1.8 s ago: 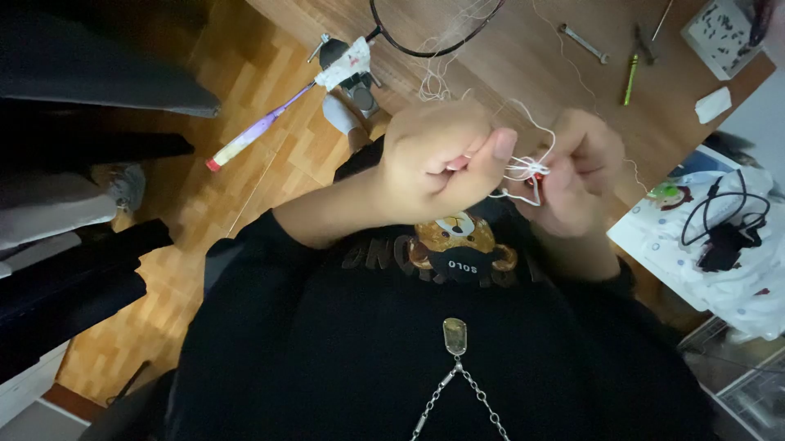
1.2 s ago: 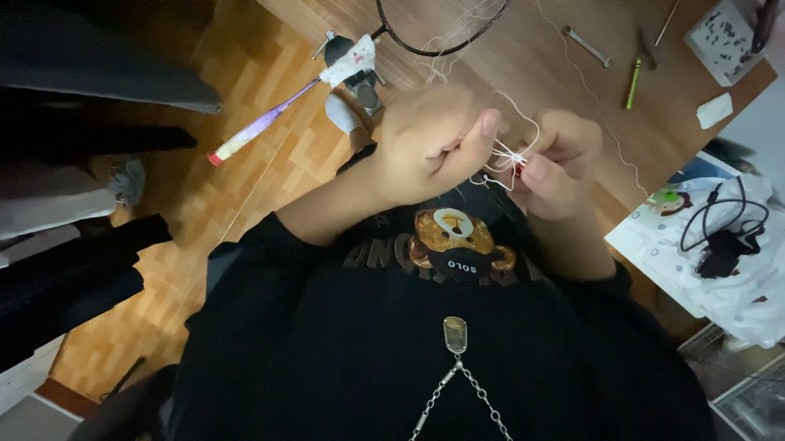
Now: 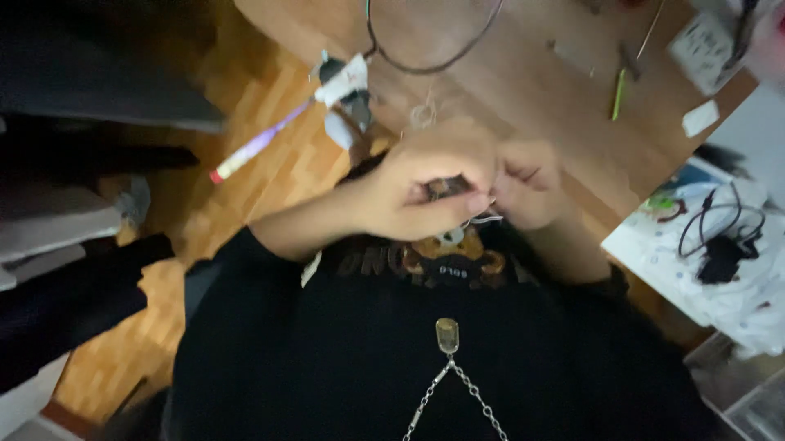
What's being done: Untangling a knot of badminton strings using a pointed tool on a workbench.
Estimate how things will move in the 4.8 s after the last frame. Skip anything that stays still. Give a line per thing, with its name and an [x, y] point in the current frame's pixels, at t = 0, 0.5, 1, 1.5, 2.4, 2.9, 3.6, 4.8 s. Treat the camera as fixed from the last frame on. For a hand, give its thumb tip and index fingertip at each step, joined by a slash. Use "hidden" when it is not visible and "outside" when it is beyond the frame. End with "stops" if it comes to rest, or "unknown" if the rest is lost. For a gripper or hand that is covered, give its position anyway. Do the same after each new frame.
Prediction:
tangled white badminton string: [489, 211] [458, 193] [452, 166] [449, 83] [434, 119] [455, 106] [443, 120] [435, 123]
red-handled awl: hidden hidden [474, 156] [502, 112] [472, 108] [487, 141] [470, 112] [461, 132]
left hand: [487, 205]/[477, 198] [471, 175]/[466, 179] [453, 153]/[449, 155] [445, 89]/[445, 77] [435, 106]/[431, 96] [455, 120]/[453, 112] [437, 139]/[445, 129] [434, 138]/[435, 126]
right hand: [498, 185]/[483, 196] [465, 176]/[464, 178] [450, 162]/[465, 160] [455, 99]/[466, 72] [447, 106]/[449, 94] [458, 125]/[465, 105] [452, 128]/[460, 122] [437, 146]/[448, 133]

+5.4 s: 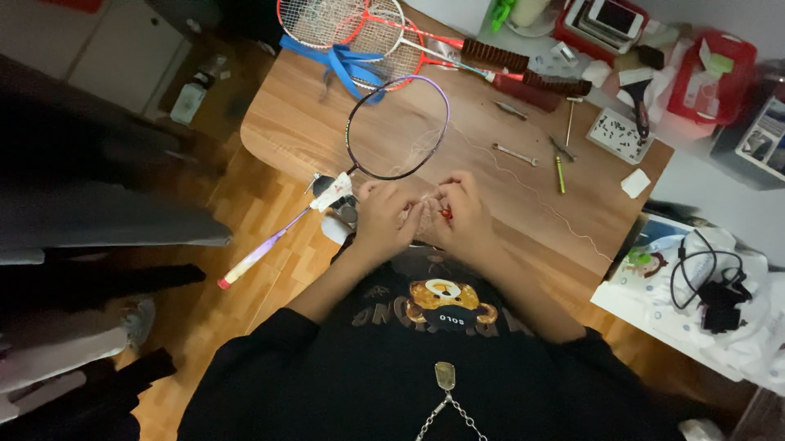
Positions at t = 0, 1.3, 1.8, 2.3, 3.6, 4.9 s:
tangled white badminton string: [424, 203] [429, 217] [425, 187] [435, 181] [452, 212] [476, 182]
red-handled awl: [446, 213] [453, 218] [483, 184] [489, 176] [491, 192] [521, 177]
left hand: [421, 206]/[415, 204] [420, 231]/[419, 233] [426, 194]/[428, 189] [431, 190]/[433, 185] [446, 222]/[442, 221] [437, 220]/[423, 207]
right hand: [429, 207]/[436, 196] [436, 231]/[441, 227] [447, 178]/[451, 183] [465, 165]/[462, 172] [456, 179]/[468, 144] [528, 133]/[503, 148]

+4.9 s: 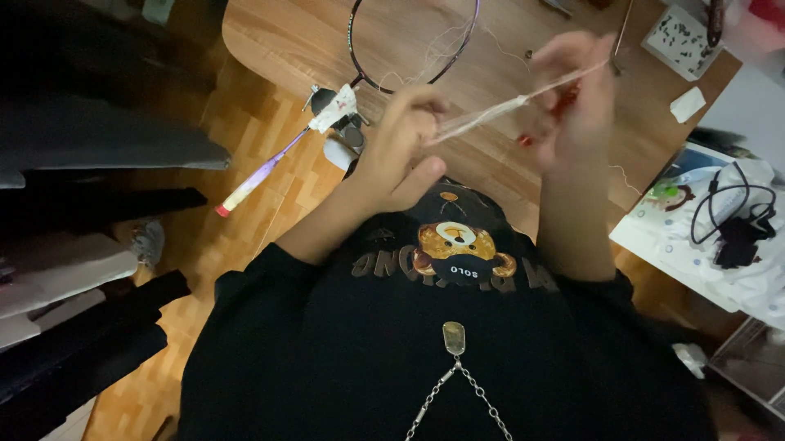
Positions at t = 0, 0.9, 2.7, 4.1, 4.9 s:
tangled white badminton string: [503, 109] [560, 81] [468, 139] [270, 166] [394, 97]
red-handled awl: [561, 104] [665, 58] hidden [362, 183] [593, 99]
left hand: [449, 157]/[433, 140] [376, 103]/[347, 137] [416, 161]/[421, 162] [222, 113]/[230, 86] [206, 120]/[211, 158]
right hand: [582, 41]/[542, 62] [641, 60]/[641, 50] unknown

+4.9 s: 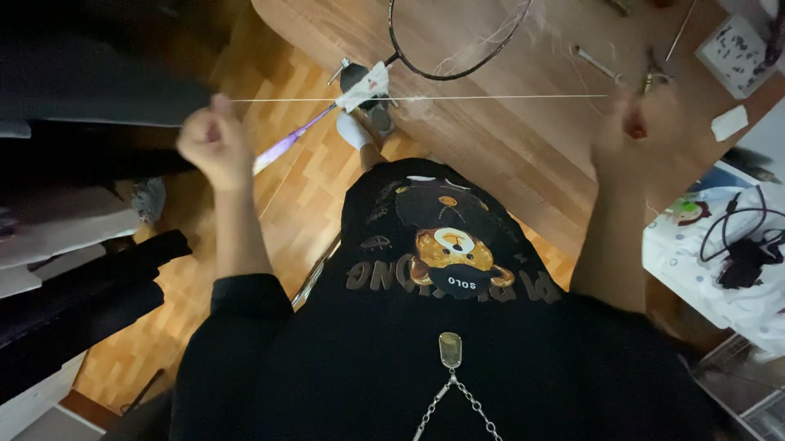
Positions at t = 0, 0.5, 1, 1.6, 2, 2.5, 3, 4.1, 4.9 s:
tangled white badminton string: [423, 98] [423, 122] [416, 155] [385, 106] [356, 127] [348, 146] [421, 147] [440, 124] [445, 112]
red-handled awl: [637, 129] [672, 159] [537, 169] [434, 120] [397, 131] [380, 146] [522, 149] [552, 116] hidden
left hand: [217, 97]/[221, 138] [229, 104]/[230, 149] [319, 123]/[321, 151] [339, 119]/[349, 150] [334, 146]/[334, 175] [332, 152]/[326, 181] [277, 103]/[275, 139] [429, 119]/[431, 113] [432, 126]/[432, 117]
right hand: [621, 96]/[630, 129] [662, 137]/[661, 157] [517, 181]/[535, 175] [400, 138]/[396, 84] [363, 161]/[338, 79] [361, 163]/[325, 115] [489, 162]/[492, 167] [513, 101]/[510, 106] outside

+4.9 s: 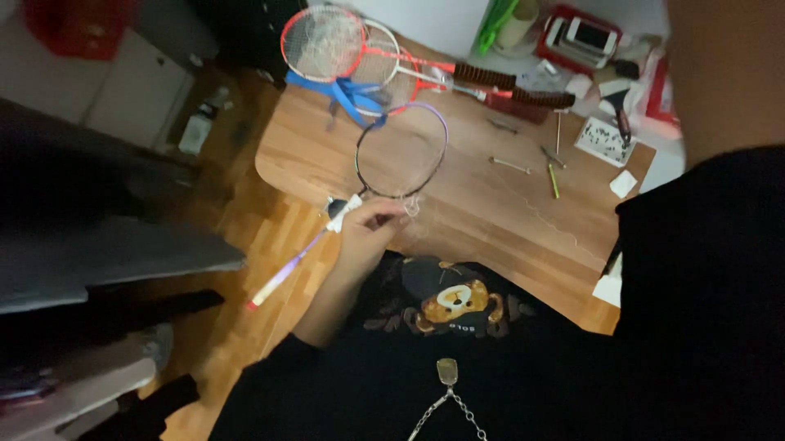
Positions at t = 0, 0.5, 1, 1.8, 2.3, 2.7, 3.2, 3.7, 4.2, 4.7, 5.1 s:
tangled white badminton string: [411, 208] [405, 184] [461, 174] [477, 190] [489, 190] [497, 193] [493, 194] [491, 192] [496, 201] stops
red-handled awl: hidden hidden [476, 226] [495, 226] [495, 219] [499, 220] [496, 224] stops
left hand: [404, 220]/[402, 214] [397, 202]/[393, 193] [443, 194]/[440, 178] [461, 214]/[445, 187] [459, 205]/[453, 181] [466, 207]/[472, 186] [461, 207]/[470, 193] [463, 211]/[468, 194] [469, 220]/[474, 199] stops
right hand: [481, 21]/[489, 31] [486, 77]/[476, 89] [478, 231]/[456, 205] [499, 235]/[498, 216] [499, 225]/[499, 206] [505, 225]/[503, 207] [503, 226]/[496, 210] [505, 224]/[500, 206] [506, 228]/[501, 218] stops

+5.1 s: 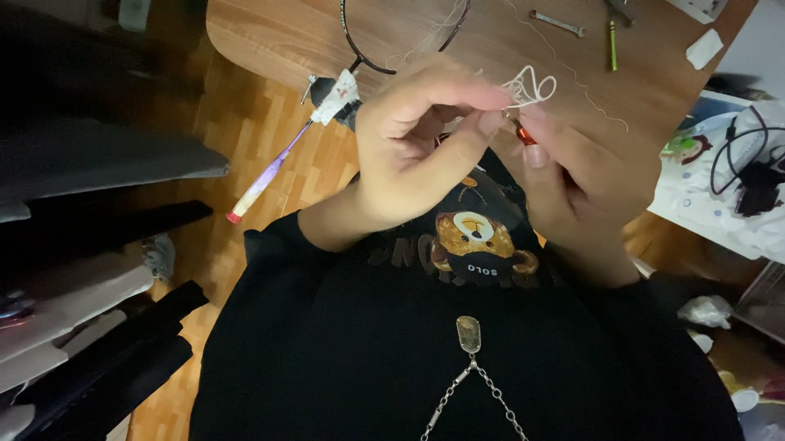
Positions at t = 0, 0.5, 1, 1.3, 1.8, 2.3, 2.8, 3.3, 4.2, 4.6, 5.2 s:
tangled white badminton string: [524, 91] [521, 89] [524, 98] [522, 100] [531, 119] [546, 107] [534, 161] [539, 166] [527, 166] [515, 141] [509, 143]
red-handled awl: [525, 135] [519, 141] [519, 138] [522, 143] [523, 158] [549, 142] [552, 156] [623, 147] [616, 152] [593, 151] [587, 151]
left hand: [484, 121]/[493, 97] [485, 121]/[488, 107] [491, 126]/[491, 113] [490, 131]/[493, 116] [498, 135]/[500, 128] [492, 115]/[513, 92] [531, 145]/[521, 141] [513, 165]/[508, 173] [506, 162]/[495, 164] [503, 160]/[469, 146] [498, 149]/[485, 125]
right hand: [538, 137]/[535, 116] [538, 144]/[517, 116] [524, 145]/[529, 136] [520, 151]/[533, 126] [551, 146]/[520, 142] [568, 147]/[524, 163] [579, 147]/[540, 150] [653, 133]/[585, 169] [651, 148]/[591, 148] [619, 152]/[573, 149] [607, 152]/[568, 148]

